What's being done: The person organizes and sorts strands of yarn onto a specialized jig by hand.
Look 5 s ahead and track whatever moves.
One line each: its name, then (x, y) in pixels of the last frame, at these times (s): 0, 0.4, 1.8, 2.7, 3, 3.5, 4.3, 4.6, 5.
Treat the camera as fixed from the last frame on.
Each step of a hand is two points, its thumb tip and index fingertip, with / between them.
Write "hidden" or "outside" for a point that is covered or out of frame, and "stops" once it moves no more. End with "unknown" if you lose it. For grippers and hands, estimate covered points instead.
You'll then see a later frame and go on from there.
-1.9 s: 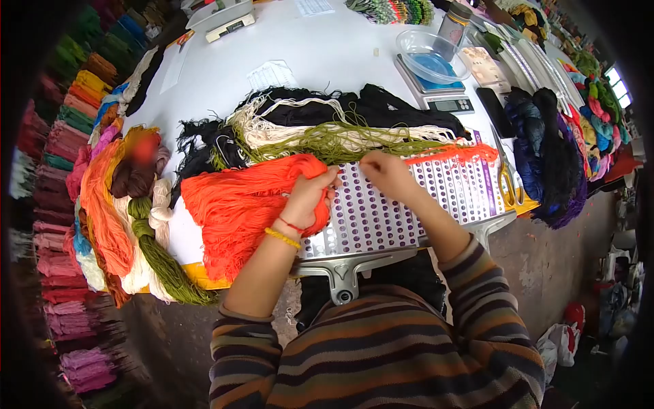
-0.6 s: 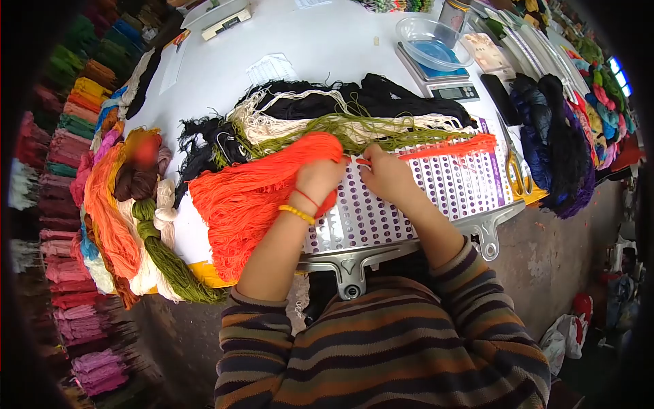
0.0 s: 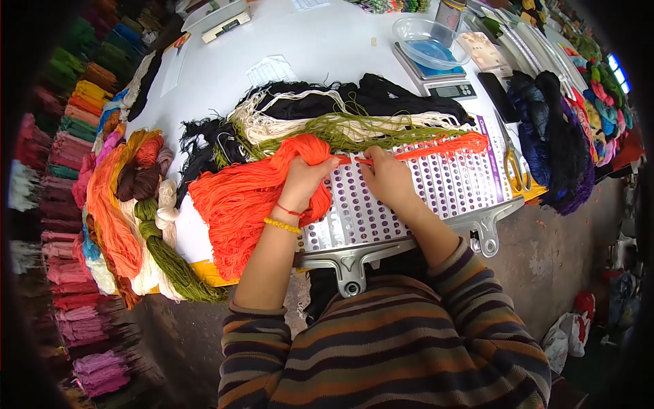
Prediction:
large orange yarn bundle: (255, 192) (259, 196) (251, 197) (253, 202) (247, 199) (230, 198) (259, 217) (265, 226) (260, 236)
thin orange yarn strands: (434, 149) (423, 157) (304, 162) (308, 170) (301, 165) (288, 163) (309, 170) stops
left hand: (334, 160)/(333, 161) (350, 161)/(356, 160) (238, 147)/(243, 156) (247, 170)/(248, 176) (237, 156)/(238, 165) (193, 163)/(197, 157) (330, 195)/(349, 187) (354, 227)/(369, 212) (323, 232)/(342, 220)
right hand: (365, 165)/(371, 157) (357, 176)/(362, 164) (358, 175)/(364, 150) (362, 162)/(363, 158) (366, 162)/(369, 153) (363, 163)/(365, 156) (352, 203)/(351, 201) (366, 224)/(360, 223) (357, 237)/(351, 235)

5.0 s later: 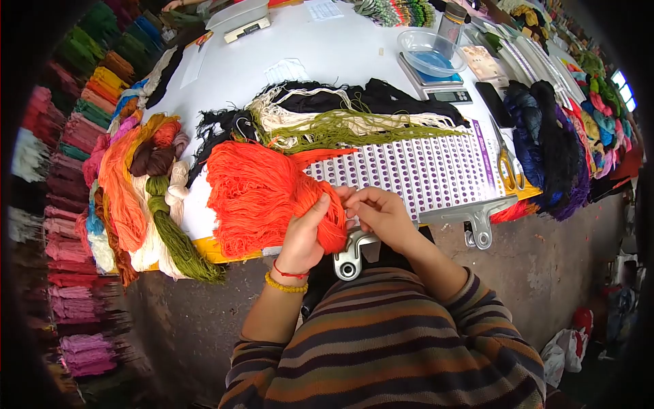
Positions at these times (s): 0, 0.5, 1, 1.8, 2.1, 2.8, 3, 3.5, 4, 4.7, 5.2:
thin orange yarn strands: hidden hidden hidden hidden hidden hidden hidden hidden hidden (342, 194) (346, 180)
left hand: (325, 196)/(342, 189) (335, 210)/(330, 186) (336, 206)/(325, 181) (333, 205)/(325, 184) (333, 203)/(325, 184) (333, 203)/(324, 183) (329, 201)/(324, 182) (326, 206)/(336, 201) (327, 202)/(338, 198) (328, 211)/(329, 194) (302, 199)/(311, 201)
right hand: (354, 206)/(349, 205) (350, 217)/(348, 217) (351, 215)/(348, 215) (352, 211)/(350, 213) (351, 211)/(350, 214) (336, 219)/(336, 222) (339, 217)/(340, 224) (366, 200)/(347, 203) (338, 219)/(337, 220) (345, 210)/(342, 212) (358, 177)/(362, 173)

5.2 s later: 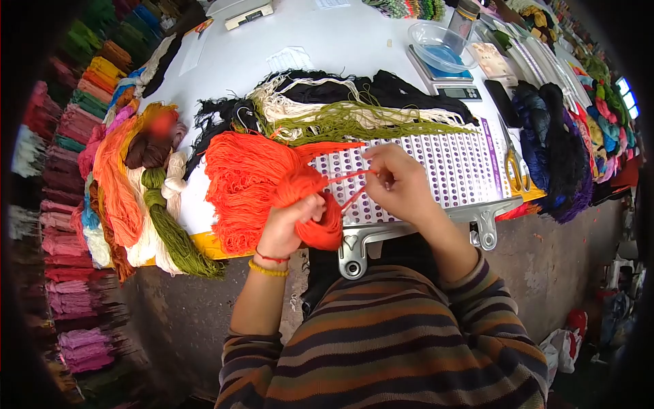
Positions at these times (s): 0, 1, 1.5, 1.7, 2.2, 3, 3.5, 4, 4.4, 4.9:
large orange yarn bundle: (264, 186) (237, 159) (270, 164) (271, 164) (270, 165) (269, 165) (270, 164) (273, 167) (255, 171) (246, 170)
thin orange yarn strands: (358, 178) (495, 131) (461, 135) (461, 135) (458, 136) (450, 145) (449, 144) (448, 147) (324, 147) hidden
left hand: (309, 197)/(319, 199) (284, 124)/(295, 121) (371, 140)/(371, 148) (375, 142)/(379, 145) (376, 144)/(379, 143) (349, 143)/(349, 143) (362, 139)/(359, 139) (371, 145)/(377, 147) (237, 143)/(234, 148) (245, 122)/(263, 138)
right hand: (370, 176)/(375, 172) (452, 110)/(448, 111) (383, 142)/(384, 142) (385, 143)/(388, 142) (378, 151)/(386, 143) (386, 150)/(391, 141) (385, 148)/(392, 141) (376, 156)/(381, 144) (376, 157)/(384, 135) (376, 156)/(383, 138)

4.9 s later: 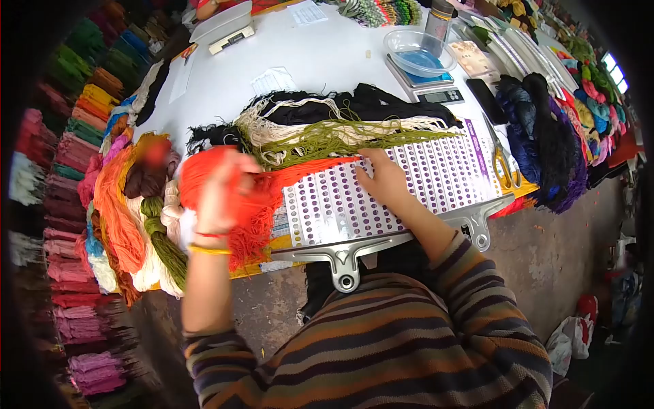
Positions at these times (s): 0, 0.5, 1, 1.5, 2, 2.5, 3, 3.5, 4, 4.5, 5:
large orange yarn bundle: (233, 199) (271, 211) (267, 214) (273, 211) (274, 212) (270, 211) stops
left hand: (228, 154)/(246, 167) (359, 203)/(374, 186) (323, 205)/(340, 192) (335, 214)/(328, 189) (339, 216)/(332, 193) (324, 212)/(333, 206) (326, 209)/(336, 205) (338, 220)/(329, 194) (316, 215)/(335, 208) (322, 211)/(337, 204) (333, 216)/(336, 211)
right hand: (359, 172)/(364, 153) (364, 213)/(358, 212) (353, 222)/(349, 221) (354, 223)/(352, 222) (349, 227)/(349, 228) (376, 214)/(363, 214) (345, 223)/(346, 227) (344, 223)/(345, 228) (372, 204)/(355, 209) (343, 224)/(340, 226) (342, 222)/(340, 224)

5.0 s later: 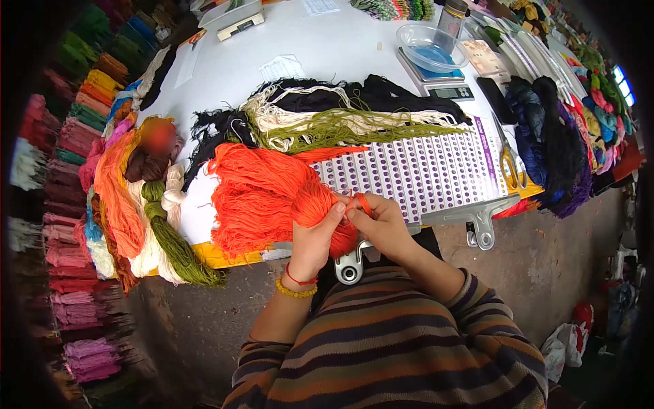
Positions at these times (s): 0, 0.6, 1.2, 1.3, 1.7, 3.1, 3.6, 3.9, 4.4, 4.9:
large orange yarn bundle: (274, 192) (272, 192) (262, 190) (261, 188) (246, 195) (276, 158) (279, 162) stops
thin orange yarn strands: (363, 202) (363, 202) (363, 182) (360, 176) (353, 160) (457, 127) (452, 132) stops
left hand: (341, 204)/(344, 199) (340, 204)/(341, 200) (279, 187)/(285, 189) (277, 182)/(282, 183) (195, 178)/(197, 181) (356, 136)/(363, 148) (365, 140)/(370, 145) (369, 139)/(374, 146) (376, 143)/(379, 142) (364, 141)/(350, 149)
right hand: (350, 211)/(347, 213) (350, 210)/(346, 211) (379, 183)/(383, 183) (377, 176)/(380, 177) (448, 136)/(451, 143) (395, 139)/(396, 140) (385, 147)/(386, 145) (383, 143)/(383, 143) (386, 145)/(389, 142) (385, 148)/(388, 140)

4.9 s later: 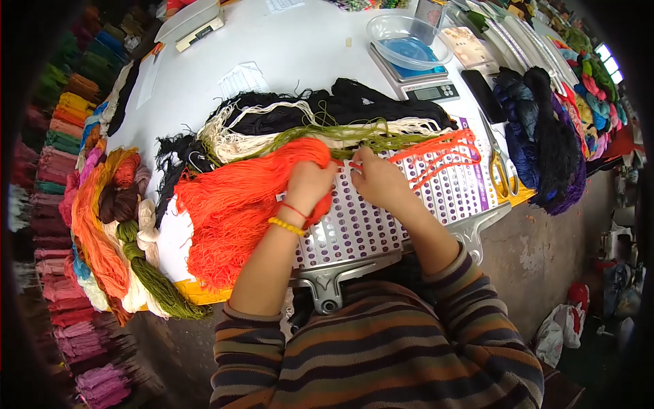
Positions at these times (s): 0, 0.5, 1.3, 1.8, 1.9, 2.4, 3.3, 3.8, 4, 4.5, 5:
large orange yarn bundle: (240, 200) (240, 204) (239, 213) (203, 226) (199, 226) (222, 245) (224, 224) (215, 227) (213, 238) (204, 224) (208, 246)
thin orange yarn strands: (437, 151) (433, 155) (402, 161) (246, 175) hidden hidden hidden hidden hidden hidden hidden
left hand: (334, 164)/(319, 173) (328, 170)/(326, 171) (299, 175)/(305, 179) (106, 202)/(111, 197) (101, 199)/(109, 197) (292, 209)/(314, 200) (316, 189)/(321, 189) (319, 203)/(321, 192) (327, 207)/(324, 197) (367, 240)/(365, 226) (321, 277)/(321, 263)
right hand: (357, 171)/(361, 160) (357, 173)/(362, 162) (350, 182)/(353, 156) (349, 183)/(353, 154) (349, 183)/(353, 156) (309, 276)/(313, 272) (264, 364)/(273, 363) outside outside outside outside

